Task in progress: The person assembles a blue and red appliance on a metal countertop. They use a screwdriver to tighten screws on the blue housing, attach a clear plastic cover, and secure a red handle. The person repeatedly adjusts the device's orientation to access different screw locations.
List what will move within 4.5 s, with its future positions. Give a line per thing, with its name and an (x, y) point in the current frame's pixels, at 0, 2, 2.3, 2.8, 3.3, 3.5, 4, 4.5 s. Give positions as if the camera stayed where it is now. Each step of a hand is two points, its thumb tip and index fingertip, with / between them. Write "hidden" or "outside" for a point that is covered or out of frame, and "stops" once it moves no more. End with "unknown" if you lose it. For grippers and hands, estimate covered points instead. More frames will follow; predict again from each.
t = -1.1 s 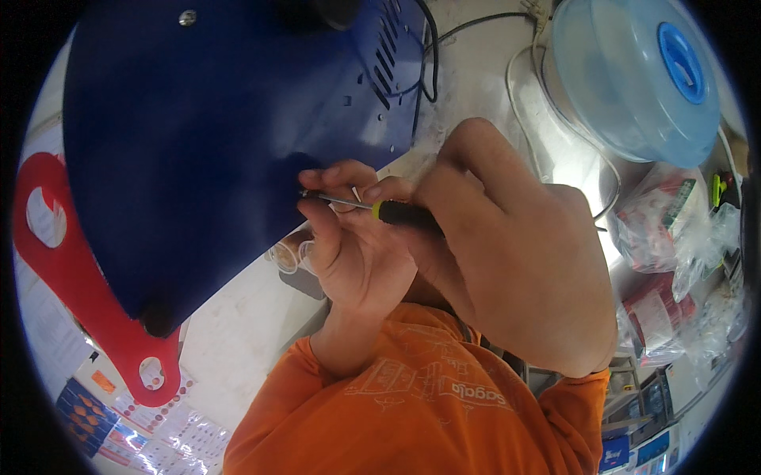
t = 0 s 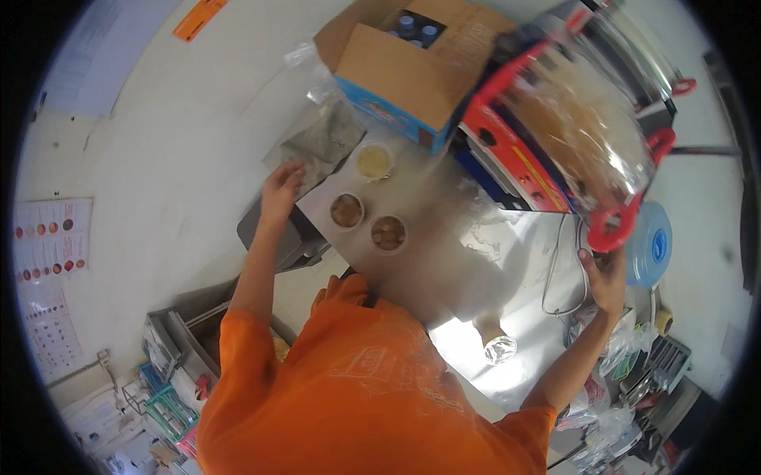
black and yellow screwdriver: hidden (589, 230) (586, 230) (586, 228) (578, 227) (587, 238) (557, 247) (556, 236)
small silver screw: hidden hidden hidden (515, 239) (534, 227) (536, 212) (534, 199) (532, 198)
left hand: (301, 172)/(303, 165) (386, 229)/(386, 223) (419, 255)/(419, 246) (513, 237)/(515, 234) (531, 224)/(532, 221) (530, 206)/(537, 205) (530, 198)/(535, 195) (527, 198)/(533, 192)
right hand: (592, 242)/(592, 232) (590, 237)/(592, 227) (590, 235)/(589, 230) (588, 232)/(591, 230) (586, 229)/(581, 238) (595, 242)/(582, 252) (558, 253)/(560, 255) (554, 245)/(562, 240)

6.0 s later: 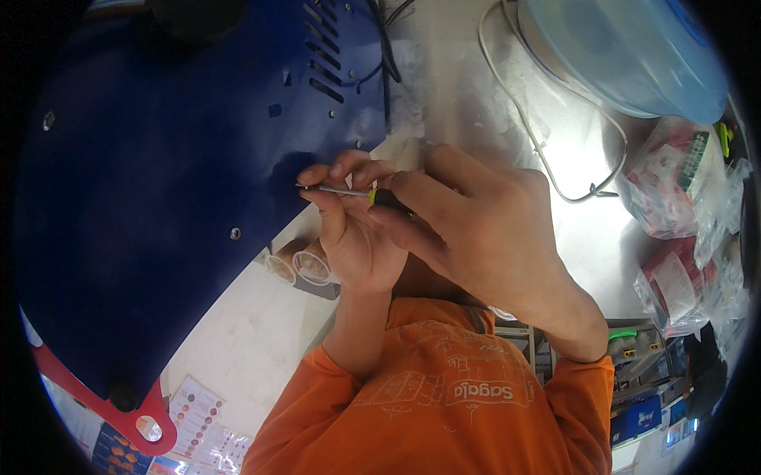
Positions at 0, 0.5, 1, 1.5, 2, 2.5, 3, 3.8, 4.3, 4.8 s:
black and yellow screwdriver: (383, 198) (381, 194) (377, 190) (369, 187) (368, 200) (373, 185) (374, 187) (377, 179) (383, 184) (385, 181)
left hand: (302, 199)/(295, 186) (294, 195)/(289, 180) (299, 196)/(295, 178) (302, 196)/(298, 181) (308, 195)/(297, 180) (304, 193)/(296, 170) (304, 196)/(296, 180) (303, 192)/(295, 177) (304, 193)/(298, 180) (310, 193)/(312, 157)
right hand: (393, 220)/(408, 189) (395, 215)/(407, 188) (396, 212)/(413, 184) (404, 205)/(407, 182) (404, 218)/(405, 203) (418, 206)/(412, 181) (392, 210)/(404, 183) (394, 201)/(419, 180) (394, 203)/(416, 182) (393, 197)/(407, 166)

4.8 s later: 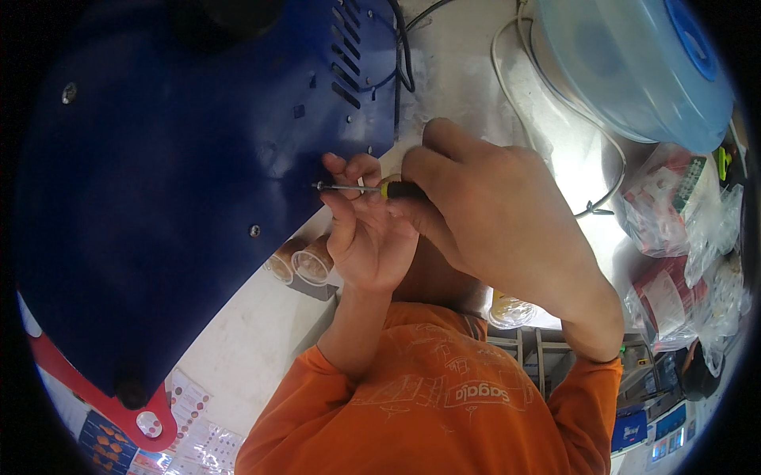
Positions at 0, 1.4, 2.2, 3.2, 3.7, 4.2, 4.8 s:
black and yellow screwdriver: (397, 190) (398, 174) (417, 161) (453, 144) (439, 150) (449, 151) (458, 143)
left hand: (320, 196)/(325, 160) (354, 274)/(361, 262) (173, 241)/(161, 219) (199, 195)/(202, 180) (199, 196)/(201, 182) (210, 235)/(197, 202) (286, 286)/(268, 255)
right hand: (404, 205)/(419, 177) (412, 179)/(444, 161) (416, 179)/(432, 151) (450, 169)/(468, 147) (444, 164)/(476, 151) (443, 156)/(479, 150) (446, 150)/(479, 126)

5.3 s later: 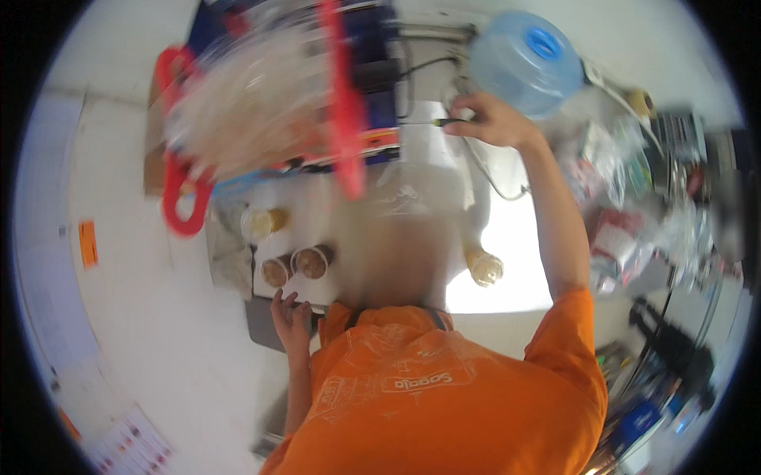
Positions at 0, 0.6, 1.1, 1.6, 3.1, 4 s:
black and yellow screwdriver: (445, 121) (499, 123) (479, 239) (324, 272) (298, 219) (259, 181)
left hand: (299, 309)/(282, 290) (243, 260)/(241, 251) (252, 225)/(251, 221) (273, 167)/(281, 157) (281, 157)/(288, 148) (281, 132)/(291, 138)
right hand: (447, 127)/(453, 124) (491, 100)/(492, 122) (482, 235)/(479, 238) (322, 279)/(324, 275) (289, 226)/(298, 218) (250, 189)/(262, 183)

